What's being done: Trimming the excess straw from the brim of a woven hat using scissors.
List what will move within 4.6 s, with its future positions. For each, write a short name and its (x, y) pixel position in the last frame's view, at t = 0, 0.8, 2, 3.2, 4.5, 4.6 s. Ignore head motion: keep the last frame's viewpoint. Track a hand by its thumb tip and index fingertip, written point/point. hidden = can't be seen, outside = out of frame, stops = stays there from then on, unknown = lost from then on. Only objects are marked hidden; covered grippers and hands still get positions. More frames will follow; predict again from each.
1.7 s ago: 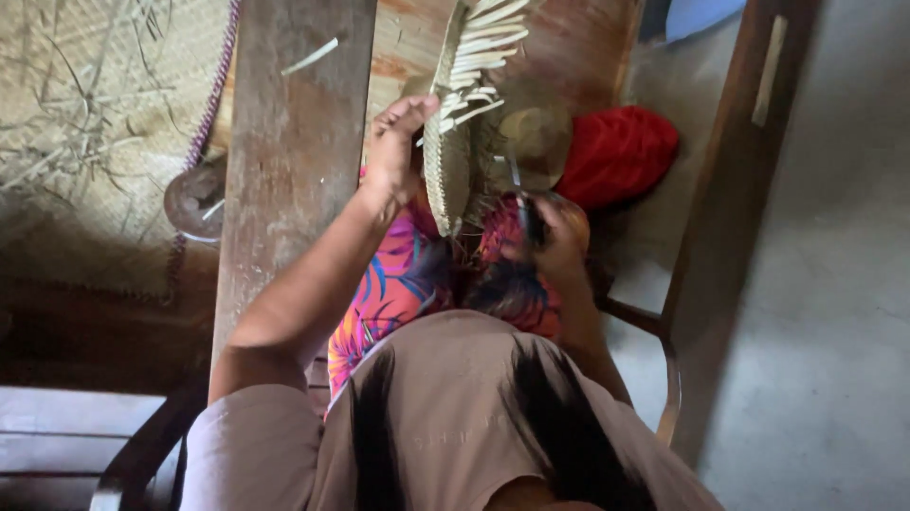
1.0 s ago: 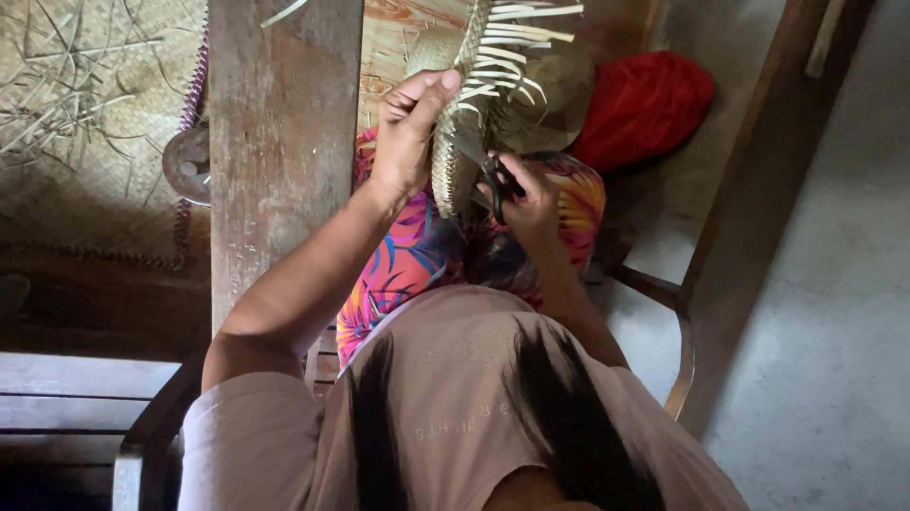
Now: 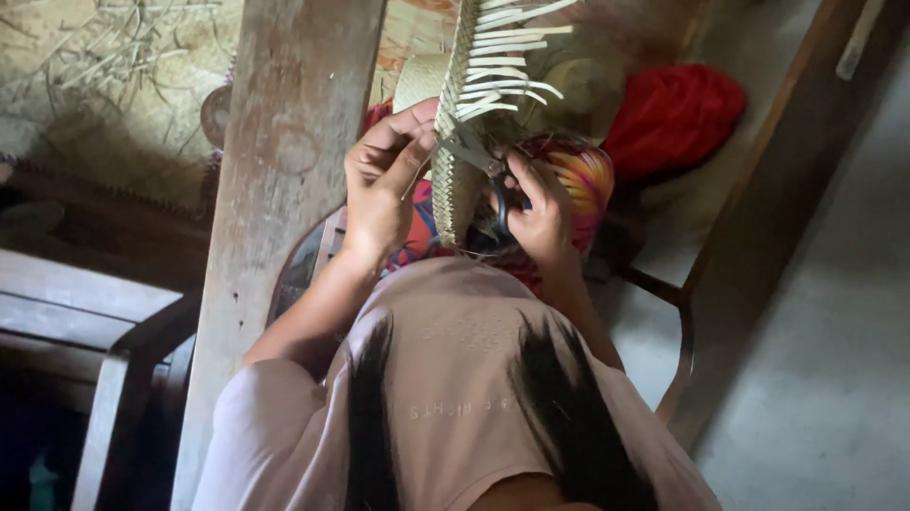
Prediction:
woven straw hat with fringed brim: (452, 108) (420, 128) (424, 137) (423, 142) stops
black-handled scissors: (492, 170) (479, 204) (481, 208) (483, 217) stops
left hand: (434, 137)/(435, 106) (404, 176)/(394, 148) (427, 196)/(407, 164) (420, 197)/(411, 169) (428, 203)/(425, 185) (429, 203)/(426, 185)
right hand: (496, 185)/(505, 156) (467, 212)/(473, 188) (480, 213)/(485, 197) (470, 230)/(481, 205) stops

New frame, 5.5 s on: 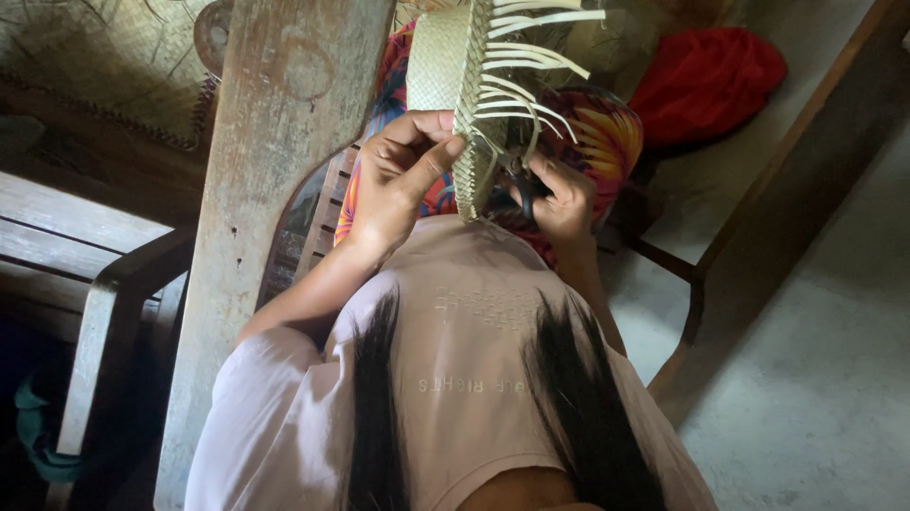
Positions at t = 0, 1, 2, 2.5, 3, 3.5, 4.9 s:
right hand: (506, 179)/(519, 158) (503, 194)/(520, 173) (488, 206)/(511, 186) (494, 190)/(516, 183) (517, 180)/(529, 162) (506, 186)/(519, 163) (519, 178)/(526, 164)

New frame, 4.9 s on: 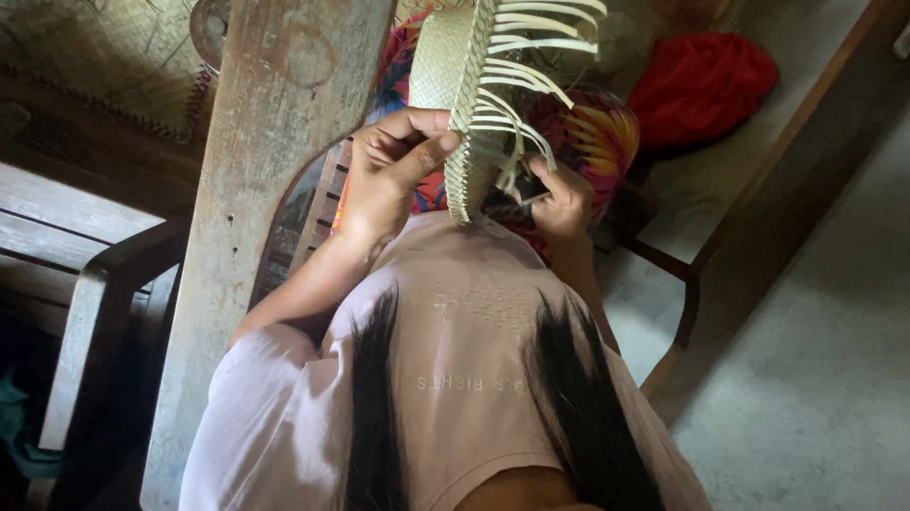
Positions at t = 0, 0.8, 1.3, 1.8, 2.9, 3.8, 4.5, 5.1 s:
left hand: (455, 138)/(457, 124) (461, 149)/(464, 132) (460, 149)/(463, 133) (457, 147)/(458, 131) (462, 151)/(467, 138) (460, 154)/(465, 146) stops
right hand: (517, 176)/(524, 162) (514, 183)/(522, 166) (509, 183)/(519, 167) (507, 183)/(521, 165) (503, 190)/(515, 163) (509, 189)/(525, 164) (510, 189)/(523, 162) (513, 180)/(524, 161)

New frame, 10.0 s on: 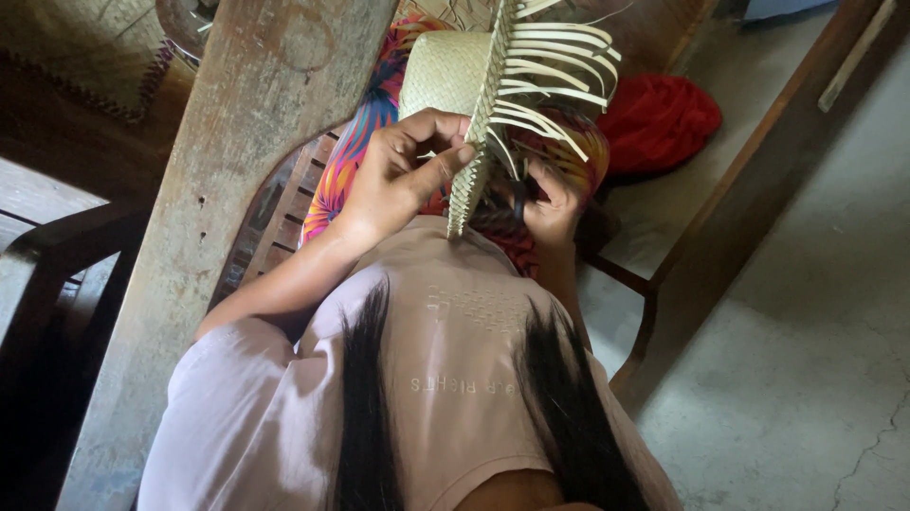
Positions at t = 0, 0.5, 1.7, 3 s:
woven straw hat with fringed brim: (469, 95) (477, 94) (488, 93) (563, 54)
black-handled scissors: (518, 182) (521, 182) (497, 200) (546, 181)
left hand: (472, 149)/(473, 137) (475, 155)/(480, 142) (463, 116)/(450, 109) (503, 78)/(487, 91)
right hand: (501, 176)/(518, 161) (505, 177)/(516, 161) (484, 211)/(488, 179) (538, 182)/(537, 161)

